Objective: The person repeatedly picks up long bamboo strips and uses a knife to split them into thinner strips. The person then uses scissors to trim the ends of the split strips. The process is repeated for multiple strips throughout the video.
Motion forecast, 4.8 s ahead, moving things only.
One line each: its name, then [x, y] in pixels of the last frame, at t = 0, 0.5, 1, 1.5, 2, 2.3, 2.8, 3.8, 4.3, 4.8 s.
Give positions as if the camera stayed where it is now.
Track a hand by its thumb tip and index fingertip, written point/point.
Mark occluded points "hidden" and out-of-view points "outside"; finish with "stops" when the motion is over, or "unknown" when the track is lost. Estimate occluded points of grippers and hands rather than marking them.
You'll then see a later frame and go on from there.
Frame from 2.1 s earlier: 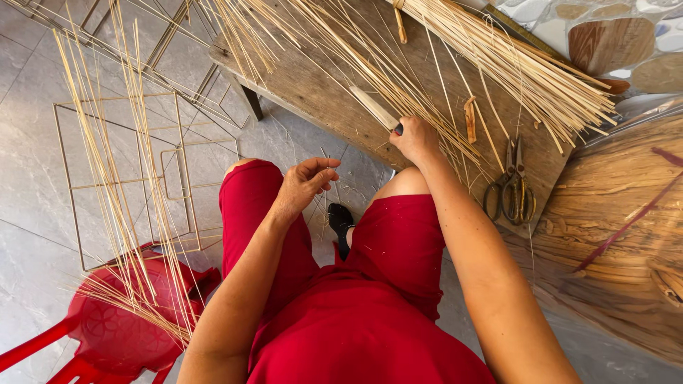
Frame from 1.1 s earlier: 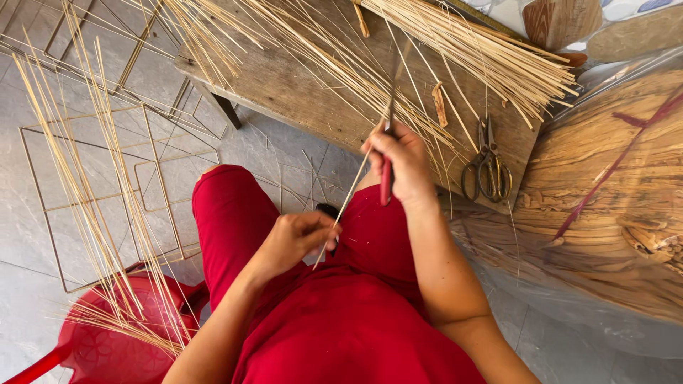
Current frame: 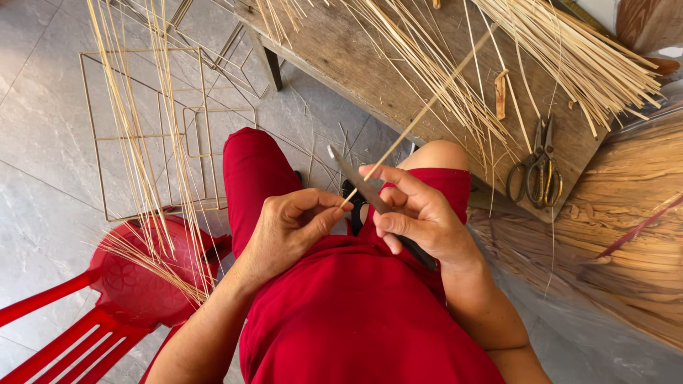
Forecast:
black-handled knife: [379, 205] [366, 207] [386, 188] [400, 165] [406, 141] [429, 120] [406, 164] [357, 185] [395, 142] [353, 176]
thin bamboo strip: [427, 109] [441, 118] [444, 123] [430, 130] [389, 146] [361, 169] [235, 102] [289, 131] [250, 156] [333, 158]
left hand: [339, 212]/[346, 206] [329, 237]/[332, 234] [311, 250]/[313, 247] [285, 265]/[290, 257] [251, 280]/[256, 268] [230, 290]/[237, 279] [183, 244]/[193, 239] [316, 135]/[314, 132] [264, 176]/[267, 152] [308, 184]/[308, 181]
right hand: [382, 220]/[369, 176] [365, 226]/[358, 195] [387, 203]/[379, 181] [402, 178]/[394, 162] [402, 153]/[397, 138] [426, 125]/[421, 111] [400, 145]/[389, 114] [354, 163]/[338, 128] [404, 135]/[383, 102] [349, 179]/[336, 145]

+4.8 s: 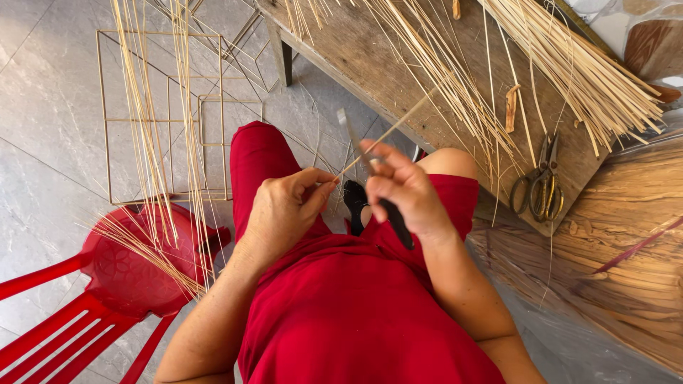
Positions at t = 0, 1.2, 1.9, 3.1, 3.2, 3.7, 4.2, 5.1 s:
black-handled knife: [376, 179] [392, 162] [425, 144] [401, 165] [399, 165] [385, 173] [388, 169] [432, 105]
thin bamboo strip: [357, 160] [340, 192] [277, 227] [213, 175] [174, 192] hidden hidden hidden
left hand: [331, 184]/[330, 181] [306, 223]/[307, 218] [258, 239]/[263, 231] [221, 168]/[226, 164] [123, 164]/[128, 155] [106, 123]/[111, 117] [127, 98]/[147, 82] [263, 131]/[268, 123]
right hand: [373, 182]/[361, 148] [387, 165]/[376, 152] [423, 134]/[414, 125] [398, 157]/[386, 128] [397, 155]/[383, 135] [381, 156]/[369, 146] [384, 153]/[372, 142] [416, 87]/[416, 89]

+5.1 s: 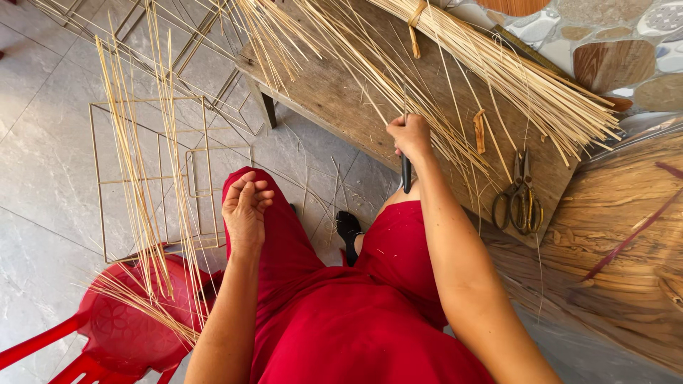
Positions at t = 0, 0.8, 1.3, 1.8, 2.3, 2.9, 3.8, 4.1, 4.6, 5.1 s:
black-handled knife: [406, 141] [479, 119] [461, 111] [449, 95] [445, 98] [484, 104] [476, 158] [449, 173] [446, 184] [399, 229]
thin bamboo strip: hidden hidden hidden hidden hidden hidden [391, 103] [224, 195] [361, 113] [379, 135]
left hand: [248, 183]/[252, 175] [257, 188]/[261, 180] [261, 191]/[265, 183] [266, 179]/[271, 170] [268, 183]/[272, 174] [266, 183]/[271, 175] [307, 193]/[310, 175] [339, 205]/[337, 184] [311, 193]/[319, 192] [313, 230]/[325, 228]
right hand: [389, 126]/[389, 127] [460, 105]/[460, 108] [451, 104]/[454, 107] [444, 93]/[444, 100] [440, 92]/[445, 96] [469, 103]/[468, 104] [456, 159]/[454, 158] [436, 176]/[435, 168] [451, 163]/[419, 163] [394, 223]/[375, 209]

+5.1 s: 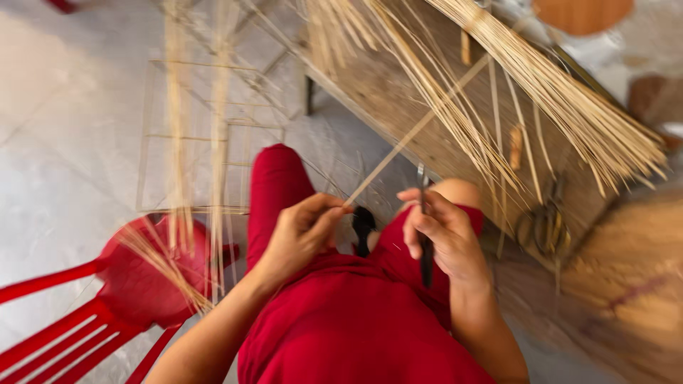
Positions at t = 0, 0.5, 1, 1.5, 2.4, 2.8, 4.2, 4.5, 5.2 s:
black-handled knife: [425, 224] [399, 235] [398, 240] [395, 241] [430, 212] [397, 231] [456, 195] [487, 180] [483, 181]
thin bamboo strip: [422, 126] [463, 147] [460, 147] [467, 148] [456, 147] [461, 147] [443, 170] [421, 184] [401, 130]
left hand: [338, 209]/[350, 210] [350, 233]/[355, 237] [355, 230]/[359, 230] [357, 233]/[360, 226] [343, 234]/[346, 233] [354, 234]/[358, 234] [323, 248]/[328, 247] [308, 253]/[312, 253] [314, 223]/[322, 225]
right hand: [421, 217]/[402, 200] [392, 226]/[381, 197] [391, 234]/[378, 205] [389, 236]/[376, 204] [423, 202]/[409, 169] [389, 226]/[374, 207] [455, 183]/[436, 166] [489, 159]/[473, 142] [491, 159]/[477, 132]

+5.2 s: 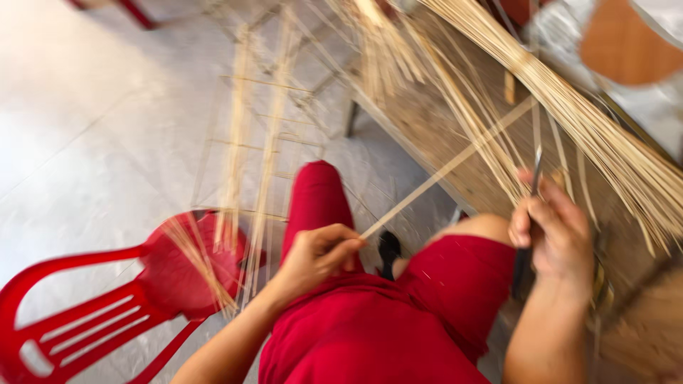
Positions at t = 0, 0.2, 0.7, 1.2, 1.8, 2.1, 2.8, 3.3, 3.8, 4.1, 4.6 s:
black-handled knife: [527, 224] [487, 233] [436, 248] [495, 221] [514, 207] [529, 197] [467, 240] [432, 340] outside outside outside
thin bamboo strip: [448, 166] [470, 147] [474, 157] [468, 188] [455, 198] [446, 203] [375, 92] [4, 255] [347, 344] [363, 333] outside
left hand: [355, 243]/[362, 246] [374, 231]/[381, 237] [397, 236]/[402, 236] [391, 246]/[394, 247] [381, 250]/[383, 252] [373, 251]/[376, 253] [313, 214]/[320, 199] [50, 284]/[43, 251] [299, 348]/[313, 334] [362, 383]/[377, 359] outside
right hand: [537, 203]/[524, 175] [487, 210]/[470, 186] [426, 232]/[409, 213] [492, 192]/[475, 176] [516, 177]/[501, 163] [534, 167]/[520, 153] [458, 205]/[451, 166] [419, 318]/[398, 269] [381, 381]/[368, 317] outside/[401, 328] outside/[425, 362]

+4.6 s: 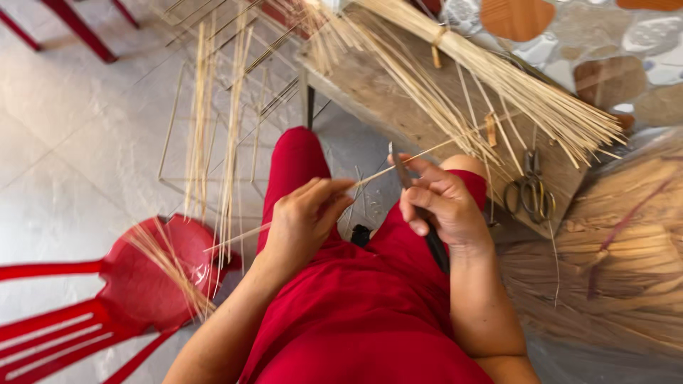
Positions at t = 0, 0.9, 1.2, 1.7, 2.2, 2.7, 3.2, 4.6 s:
black-handled knife: [416, 205] [450, 189] [475, 169] [414, 201] [414, 186] [459, 154] [432, 172] [422, 119]
thin bamboo strip: [368, 179] [451, 145] [453, 141] [446, 120] [431, 127] [426, 136] [412, 128] [391, 110]
left hand: [348, 199]/[349, 184] [356, 218]/[361, 218] [325, 232]/[332, 230] [342, 202]/[347, 204] [330, 208]/[338, 205] [309, 224]/[318, 223] [327, 204]/[334, 204] [289, 199]/[298, 199]
right hand: [412, 190]/[396, 159] [444, 171]/[428, 154] [474, 147]/[458, 130] [405, 190]/[387, 161] [405, 171]/[392, 153] [453, 130]/[440, 116] [423, 151]/[413, 126] [415, 99]/[405, 89]

